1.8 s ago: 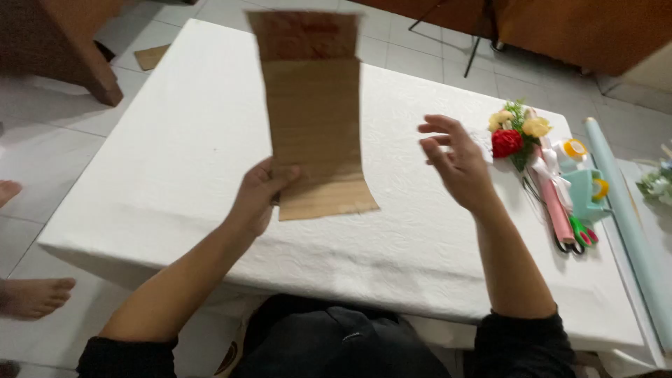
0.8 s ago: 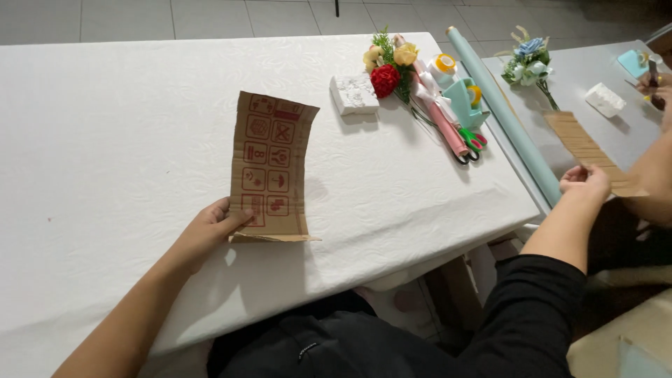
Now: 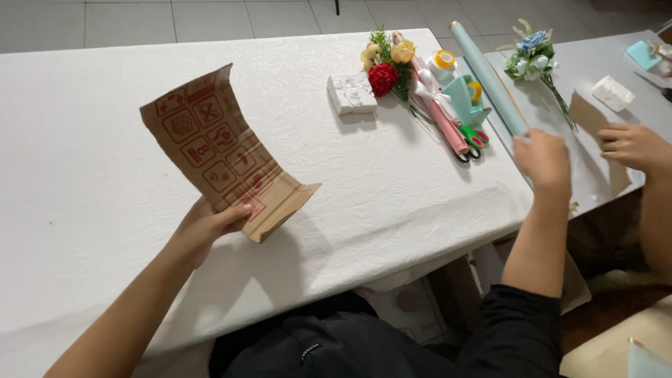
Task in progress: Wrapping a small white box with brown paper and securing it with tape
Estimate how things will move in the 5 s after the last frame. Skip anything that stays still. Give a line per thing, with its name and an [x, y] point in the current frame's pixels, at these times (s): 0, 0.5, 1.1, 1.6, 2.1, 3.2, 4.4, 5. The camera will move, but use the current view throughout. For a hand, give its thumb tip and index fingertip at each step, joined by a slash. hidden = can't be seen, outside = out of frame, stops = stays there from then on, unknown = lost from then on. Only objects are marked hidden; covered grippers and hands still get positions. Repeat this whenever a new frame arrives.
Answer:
brown cardboard sheet with red printed symbols: [223, 158] [224, 155] [233, 134] [208, 136] [197, 131] [215, 139] [213, 133] [222, 141]
small white foam block: [352, 92] [352, 92] [352, 92] [345, 93] [308, 102] [281, 144] [302, 115] [280, 138]
left hand: [253, 208]/[248, 189] [252, 187]/[214, 147] [199, 205]/[150, 129] [218, 164]/[172, 132] [213, 159]/[163, 142] [236, 187]/[175, 151] [234, 174]/[179, 144] [246, 190]/[193, 152]
right hand: [514, 142]/[517, 150] [307, 154]/[307, 124] [310, 137]/[311, 109] [329, 104]/[356, 92] [298, 133]/[361, 85] [276, 159]/[320, 116] [305, 128]/[317, 127] [294, 140]/[281, 149]

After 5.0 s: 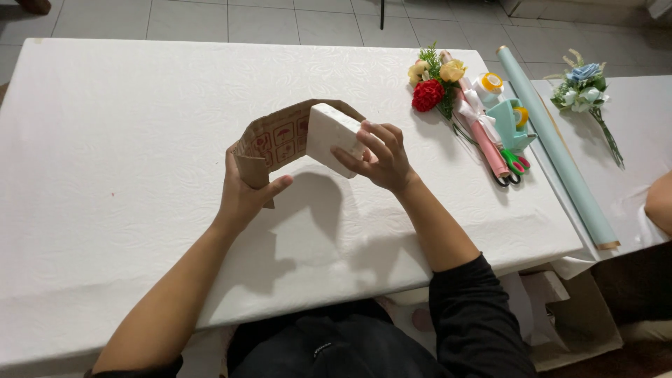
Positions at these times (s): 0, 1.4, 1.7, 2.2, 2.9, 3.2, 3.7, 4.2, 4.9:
brown cardboard sheet with red printed symbols: [281, 136] [306, 122] [310, 130] [309, 133] [294, 157] [291, 144] [291, 146] [300, 156] [326, 138]
small white foam block: [336, 140] [315, 168] [305, 185] [305, 191] [307, 189] [300, 179] [298, 183] [305, 199] [294, 178]
left hand: [297, 185]/[252, 143] [295, 208]/[273, 143] [293, 224]/[276, 145] [303, 228]/[281, 148] [307, 230]/[274, 154] [307, 220]/[258, 146] [311, 222]/[262, 152] [311, 237]/[274, 156] [307, 221]/[262, 149]
right hand: [347, 143]/[334, 150] [328, 168]/[321, 161] [310, 193]/[304, 183] [313, 202]/[307, 190] [321, 183]/[320, 165] [327, 177]/[333, 151] [329, 169]/[317, 144] [317, 196]/[322, 148] [348, 181]/[361, 159]

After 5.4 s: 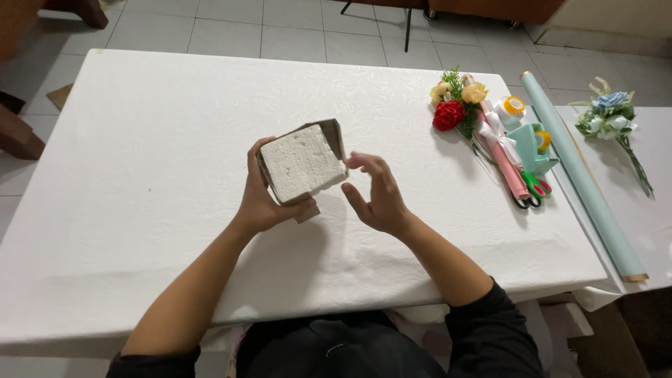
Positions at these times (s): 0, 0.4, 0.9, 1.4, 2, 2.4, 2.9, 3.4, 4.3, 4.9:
brown cardboard sheet with red printed symbols: [328, 129] [339, 141] [327, 137] [331, 158] [334, 145] [303, 187] [307, 186] [340, 166] [305, 182] [307, 192]
small white foam block: [302, 163] [309, 169] [321, 176] [312, 177] [317, 168] [299, 157] [301, 166] [316, 186] [287, 150] [297, 160]
left hand: [312, 206]/[270, 138] [316, 214]/[283, 142] [325, 222]/[277, 140] [324, 211]/[285, 156] [321, 200]/[294, 157] [308, 187]/[275, 143] [315, 193]/[293, 163] [323, 199]/[310, 171] [313, 176]/[291, 161] [319, 182]/[292, 170]
right hand: [345, 185]/[348, 156] [358, 174]/[365, 153] [342, 183]/[343, 147] [330, 197]/[332, 163] [340, 185]/[349, 150] [337, 191]/[334, 164] [332, 191]/[329, 168] [334, 192]/[342, 182] [357, 165]/[365, 158] [331, 199]/[328, 190]

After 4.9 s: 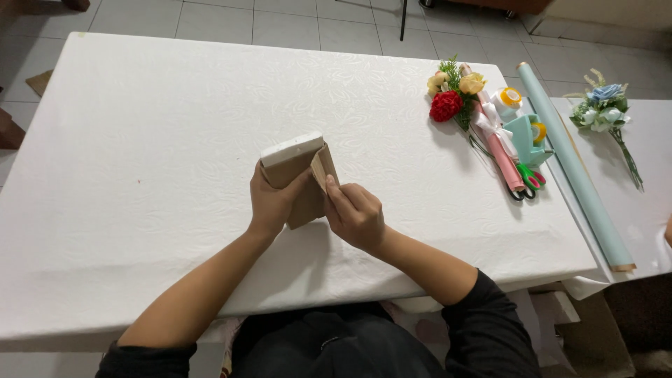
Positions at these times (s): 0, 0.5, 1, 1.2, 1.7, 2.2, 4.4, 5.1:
brown cardboard sheet with red printed symbols: [302, 184] [308, 187] [306, 187] [307, 188] [314, 201] [317, 206] [308, 238] [572, 153]
small white foam block: [292, 150] [296, 153] [297, 151] [302, 161] [312, 185] [321, 188] [298, 197] [613, 126]
ridged brown cardboard strip: hidden hidden hidden hidden hidden hidden [284, 142] [659, 156]
left hand: [315, 173]/[287, 161] [311, 168]/[290, 166] [316, 179]/[287, 160] [317, 192]/[290, 163] [327, 203]/[302, 173] [329, 209]/[309, 179] [258, 201]/[260, 191] [274, 242]/[286, 228]
right hand: [327, 190]/[324, 181] [335, 192]/[325, 179] [332, 190]/[334, 167] [332, 188]/[321, 172] [329, 200]/[328, 172] [322, 212]/[325, 185] [329, 246]/[320, 209] [589, 150]/[585, 147]

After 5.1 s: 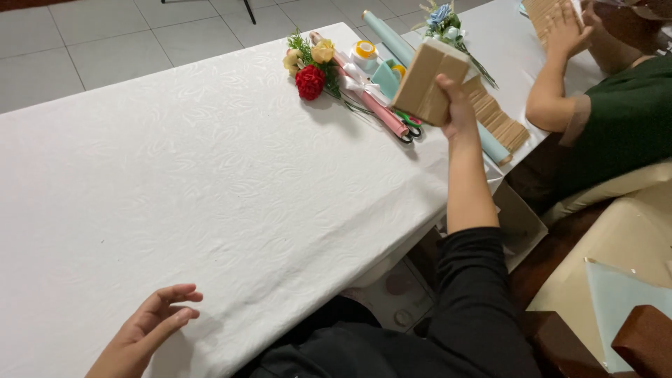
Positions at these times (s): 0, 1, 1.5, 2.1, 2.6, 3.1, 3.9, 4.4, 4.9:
brown cardboard sheet with red printed symbols: [428, 86] [211, 232] [226, 236] [200, 246] [184, 243] [184, 234] [176, 237] [180, 231] [181, 231]
small white foam block: [447, 49] [199, 209] [220, 218] [186, 220] [166, 213] [176, 217] [169, 219] [171, 216] [171, 214]
mint green tape dispenser: [387, 79] [387, 79] [387, 79] [387, 79] [393, 83] [421, 42] [284, 136] stops
left hand: [187, 314]/[197, 289] [203, 238]/[179, 217] [234, 250]/[188, 223] [216, 244]/[160, 227] [199, 238]/[145, 226] [193, 232]/[146, 221] [190, 231]/[140, 222] stops
right hand: [438, 80]/[436, 76] [221, 240]/[221, 203] [229, 242]/[232, 207] [276, 186]/[267, 138] [394, 98]/[419, 73] [415, 67]/[452, 32] [284, 154]/[307, 134] [299, 129]/[299, 136] [315, 125]/[323, 145]

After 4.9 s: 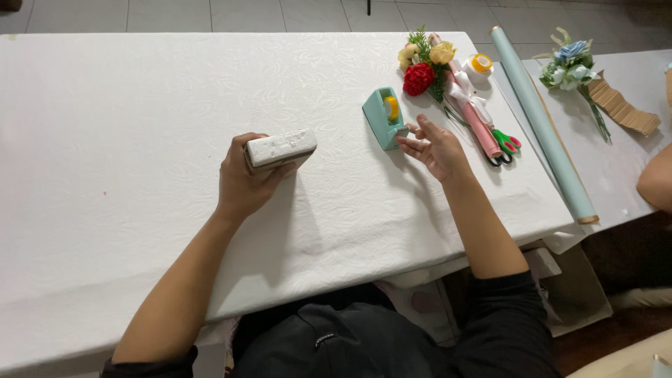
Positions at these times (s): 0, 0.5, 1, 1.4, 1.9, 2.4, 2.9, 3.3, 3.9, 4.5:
brown cardboard sheet with red printed symbols: [284, 164] [279, 161] [271, 159] [268, 164] [262, 165] [257, 158] [127, 115] [288, 157] [354, 119] [359, 116]
small white foam block: [281, 147] [278, 143] [264, 134] [251, 125] [241, 127] [232, 120] [50, 95] [279, 113] [362, 69] [372, 69]
left hand: [289, 166]/[260, 141] [290, 164]/[257, 140] [284, 160]/[249, 137] [282, 150]/[249, 135] [273, 143]/[242, 133] [261, 138]/[232, 132] [93, 110]/[86, 99] [299, 155]/[265, 118] [181, 229]/[152, 205] [310, 280]/[319, 235]
right hand: [420, 115]/[418, 137] [414, 135]/[416, 149] [403, 142]/[409, 159] [400, 140]/[405, 155] [400, 147]/[408, 160] [363, 201]/[370, 210] [284, 253]/[267, 259] [305, 163]/[335, 110] [373, 110]/[388, 97] [377, 110]/[393, 96]

